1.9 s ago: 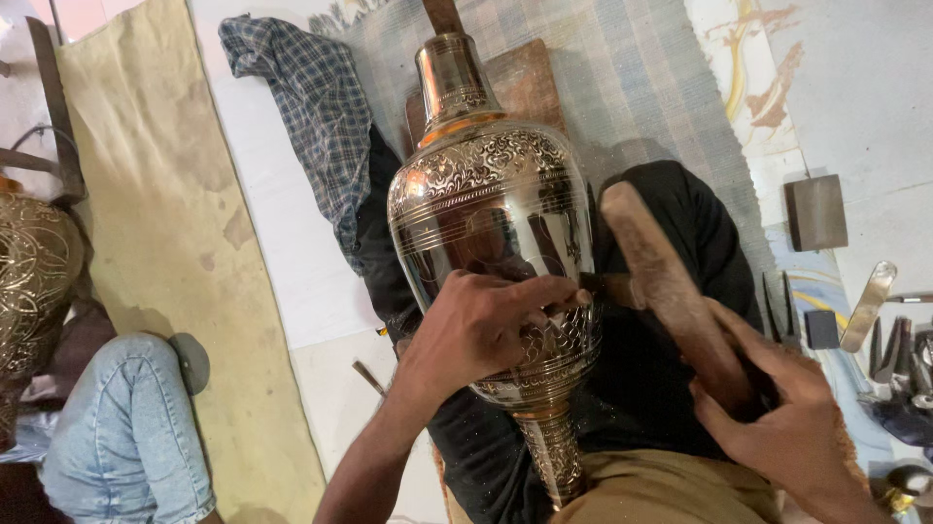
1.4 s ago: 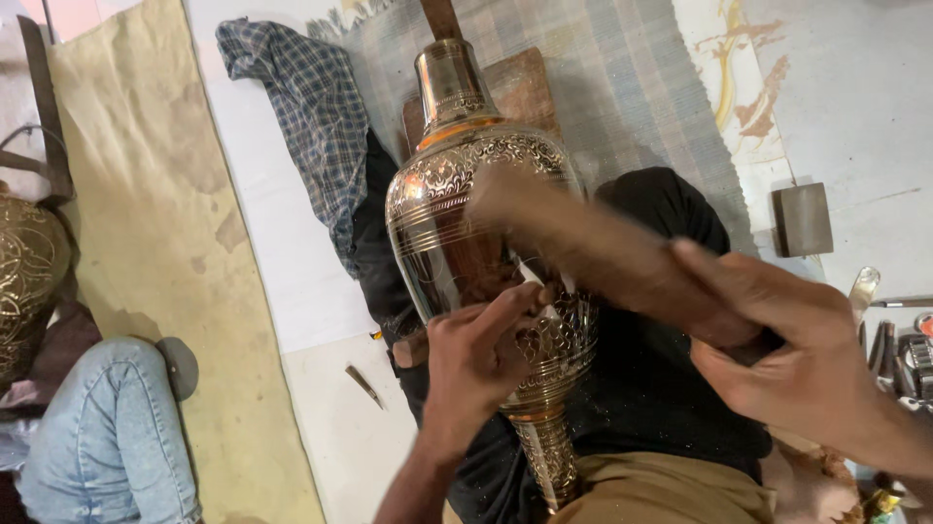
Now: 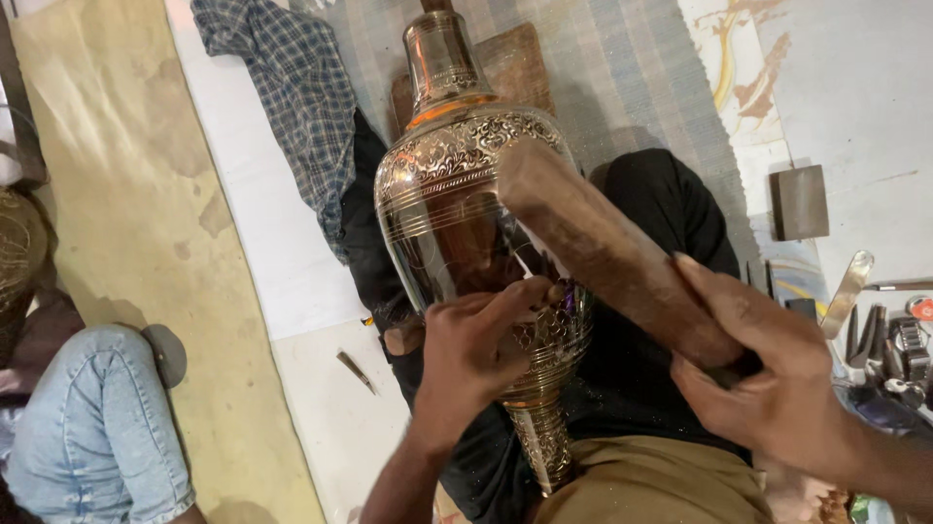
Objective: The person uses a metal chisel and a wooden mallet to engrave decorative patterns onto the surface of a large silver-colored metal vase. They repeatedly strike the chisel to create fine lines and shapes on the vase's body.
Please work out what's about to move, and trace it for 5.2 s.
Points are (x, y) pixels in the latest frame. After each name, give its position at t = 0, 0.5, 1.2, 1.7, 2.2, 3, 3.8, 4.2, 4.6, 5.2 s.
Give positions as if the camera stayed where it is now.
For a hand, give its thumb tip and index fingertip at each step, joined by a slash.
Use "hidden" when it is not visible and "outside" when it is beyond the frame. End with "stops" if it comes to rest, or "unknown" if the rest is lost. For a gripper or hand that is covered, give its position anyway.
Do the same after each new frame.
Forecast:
wooden mallet stick: (624, 259) (637, 301) (468, 297) (437, 303) (487, 314) (584, 214) (519, 305) (502, 257) (621, 264) (654, 291)
small metal chisel: (551, 294) (512, 308) hidden hidden hidden (509, 310) hidden hidden (563, 277) (581, 285)
left hand: (511, 341)/(534, 289) (476, 324)/(512, 289) (467, 326)/(465, 307) (496, 327)/(479, 302) (494, 319)/(490, 304) (498, 307)/(501, 291) (509, 313)/(491, 300) (511, 315)/(513, 283) (517, 313)/(558, 271) (514, 315)/(569, 274)
right hand: (686, 356)/(695, 263) (662, 388)/(678, 314) (632, 336)/(526, 253) (611, 332)/(511, 258) (654, 321)/(513, 295) (641, 316)/(624, 204) (696, 330)/(582, 274) (659, 326)/(600, 234) (687, 355)/(668, 260) (686, 375)/(697, 296)

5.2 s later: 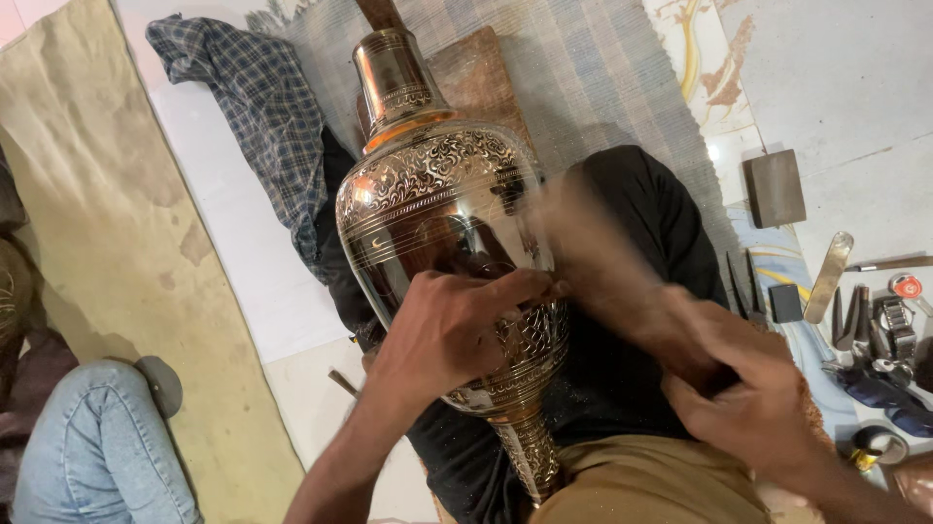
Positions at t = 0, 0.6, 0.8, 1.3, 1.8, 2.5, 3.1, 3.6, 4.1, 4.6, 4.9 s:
wooden mallet stick: (630, 288) (513, 247) (475, 265) (430, 301) (578, 271) (638, 267) (454, 291) (706, 241) (782, 249) (739, 248) (712, 238)
small metal chisel: (551, 293) (493, 305) (496, 302) (506, 297) (515, 291) (536, 287) (436, 328) (373, 354) (368, 332) (373, 324) (377, 326)
left hand: (486, 328)/(538, 283) (468, 333)/(487, 301) (470, 342)/(482, 302) (462, 330)/(460, 308) (481, 323)/(517, 275) (474, 315)/(531, 274) (467, 344)/(447, 312) (388, 351)/(376, 345) (378, 328)/(364, 321) (383, 323)/(369, 313) (386, 327)/(371, 317)
right hand: (667, 371)/(672, 292) (645, 318)/(585, 247) (639, 321)/(554, 251) (620, 316)/(491, 271) (672, 347)/(640, 259) (662, 357)/(678, 273) (615, 322)/(491, 249) (683, 271)/(679, 254) (713, 283)/(715, 258) (690, 284)/(698, 252) (665, 281)/(675, 248)

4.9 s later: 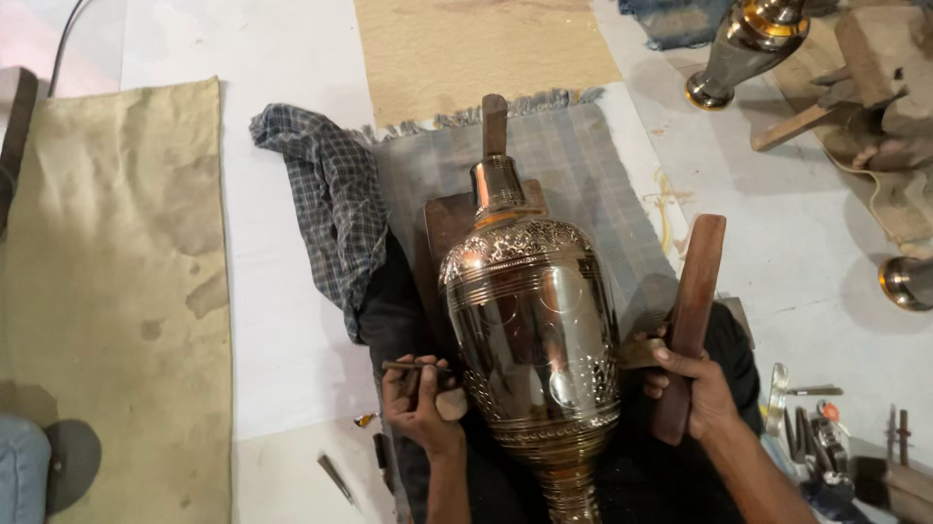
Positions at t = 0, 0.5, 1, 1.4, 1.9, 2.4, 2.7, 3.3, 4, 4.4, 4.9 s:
wooden mallet stick: (690, 327) (697, 348) (689, 379) (582, 342) (594, 325) (629, 331) (687, 353) (690, 392) (599, 302) (569, 316) (548, 315)
small metal chisel: (417, 367) (420, 361) (563, 355) hidden hidden hidden (637, 326) (629, 354) hidden hidden hidden
left hand: (426, 368)/(412, 358) (440, 362)/(418, 353) (574, 358)/(566, 339) (559, 366)/(541, 346) (564, 360)/(557, 340) (577, 363)/(596, 327) (583, 351)/(635, 312) (577, 362)/(641, 340) (562, 356)/(565, 308) (556, 369)/(543, 328) (541, 357)/(527, 335)
right hand: (660, 357)/(662, 338) (669, 376)/(667, 364) (703, 424)/(713, 376) (706, 393)/(645, 321) (699, 339)/(605, 313) (743, 381)/(672, 307) (711, 428)/(713, 353) (724, 453)/(731, 390) (708, 347)/(641, 279) (714, 343)/(613, 284) (683, 342)/(592, 279)

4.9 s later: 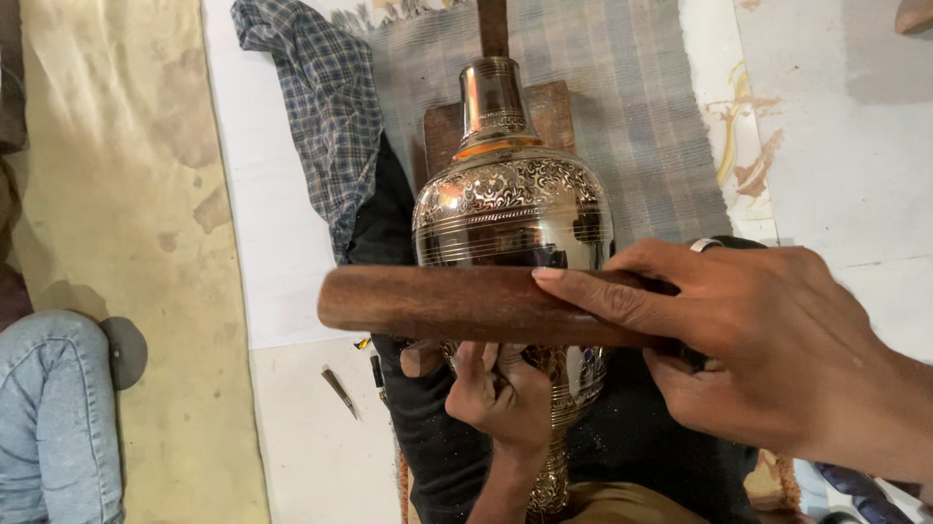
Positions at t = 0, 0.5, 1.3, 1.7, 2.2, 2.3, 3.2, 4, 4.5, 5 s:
wooden mallet stick: (493, 306) (516, 307) (661, 353) (683, 339) (600, 286) (573, 288) (589, 263) (734, 347) (756, 350) (704, 285)
small metal chisel: hidden hidden (562, 314) (566, 324) (522, 327) (518, 324) (467, 334) (590, 328) (594, 329) (560, 308)
left hand: (499, 334)/(483, 312) (504, 339)/(485, 302) (510, 330)/(577, 293) (529, 321)/(591, 309) (515, 332)/(525, 304) (513, 331)/(516, 310) (494, 332)/(481, 319) (553, 325)/(613, 320) (560, 322)/(614, 317) (525, 333)/(556, 299)
right hand: (652, 349)/(549, 267) (682, 340)/(532, 271) (683, 435)/(692, 364) (701, 411)/(728, 365) (713, 332)/(654, 254) (699, 331)/(620, 253) (630, 344)/(616, 247) (697, 418)/(729, 361) (704, 419)/(737, 353) (710, 364)/(720, 288)

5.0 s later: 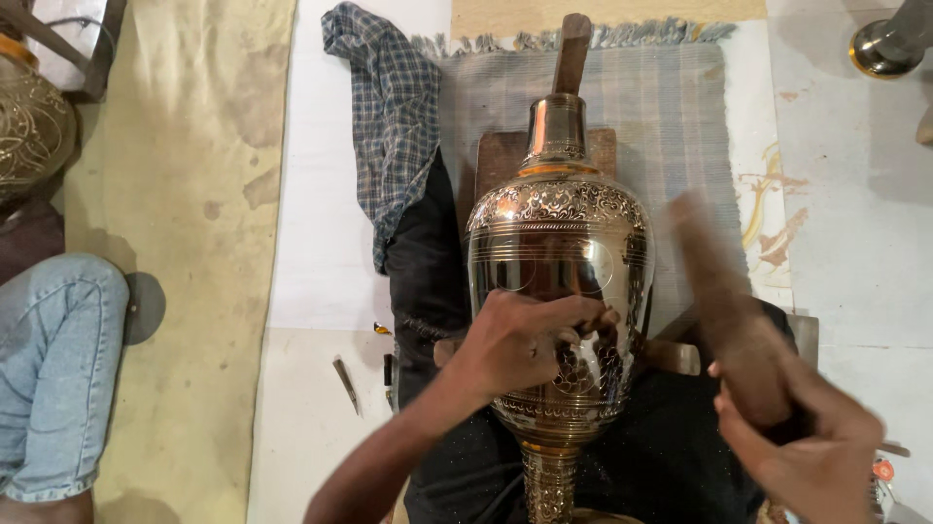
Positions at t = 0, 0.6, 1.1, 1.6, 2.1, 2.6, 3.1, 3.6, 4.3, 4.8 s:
wooden mallet stick: (732, 320) (638, 270) (727, 384) (776, 423) (690, 443) (749, 429) (679, 354) (578, 285) (680, 327) (743, 366)
small metal chisel: (595, 320) (532, 303) (607, 328) (633, 371) (631, 397) (613, 368) (585, 336) (533, 321) (581, 333) (604, 344)
left hand: (556, 340)/(594, 310) (543, 315)/(552, 301) (573, 339)/(623, 321) (589, 346)/(639, 361) (605, 370)/(637, 400) (586, 358)/(630, 366) (548, 331)/(591, 328) (528, 328)/(545, 322) (543, 337)/(584, 318) (560, 352)/(607, 337)
right hand: (727, 397)/(749, 322) (668, 340)/(653, 246) (707, 470)/(742, 410) (679, 450)/(723, 398) (674, 467)/(710, 418) (679, 459)/(708, 400) (714, 419)/(731, 337) (677, 354)/(613, 258) (669, 419)/(698, 342) (724, 432)/(733, 365)

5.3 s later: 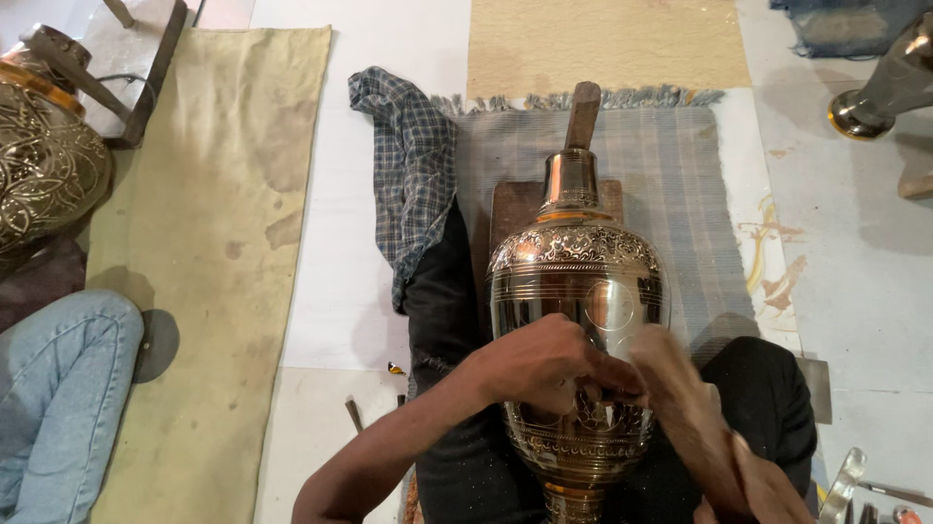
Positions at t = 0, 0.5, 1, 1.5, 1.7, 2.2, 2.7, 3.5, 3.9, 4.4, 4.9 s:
wooden mallet stick: (692, 422) (752, 476) (758, 433) (634, 344) (607, 323) (589, 337) (680, 324) (714, 447) (629, 369) (567, 340) (556, 341)
small metal chisel: (621, 394) (623, 419) (607, 389) (570, 370) (556, 372) (562, 368) (569, 363) (612, 401) (557, 383) hidden hidden
left hand: (579, 390)/(640, 394) (580, 398)/(635, 406) (568, 383)/(617, 375) (542, 375)/(566, 367) (539, 367)/(559, 359) (533, 372)/(545, 362) (547, 366)/(571, 345) (577, 396)/(619, 393) (542, 377)/(571, 371) (532, 383)/(544, 369) (535, 377)/(550, 365)
right hand: (709, 489)/(727, 427) (713, 503)/(736, 440) (717, 506)/(726, 430) (701, 413)/(654, 319) (678, 395)/(636, 302) (692, 371)/(606, 295) (704, 423)/(691, 331) (729, 478)/(744, 425) (744, 435)/(679, 356) (706, 393)/(602, 305) (672, 395)/(595, 313)

